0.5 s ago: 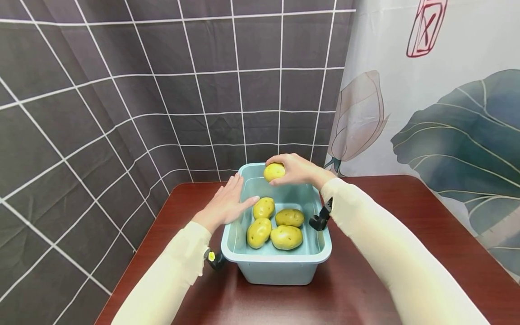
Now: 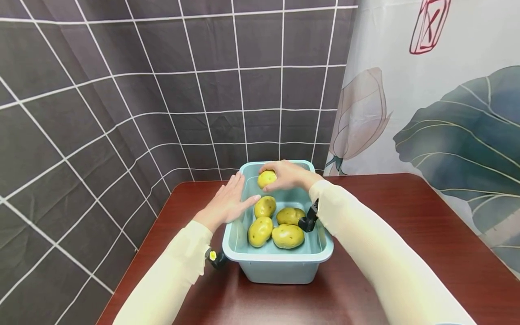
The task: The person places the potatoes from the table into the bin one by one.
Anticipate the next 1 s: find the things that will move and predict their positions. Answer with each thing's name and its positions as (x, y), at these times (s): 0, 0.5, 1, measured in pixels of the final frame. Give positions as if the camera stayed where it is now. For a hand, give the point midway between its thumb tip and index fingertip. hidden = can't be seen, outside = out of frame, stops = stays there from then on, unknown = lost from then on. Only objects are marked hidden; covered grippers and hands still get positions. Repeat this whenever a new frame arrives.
yellow potato: (267, 180) (265, 187) (269, 200)
right hand: (264, 182) (264, 190) (269, 205)

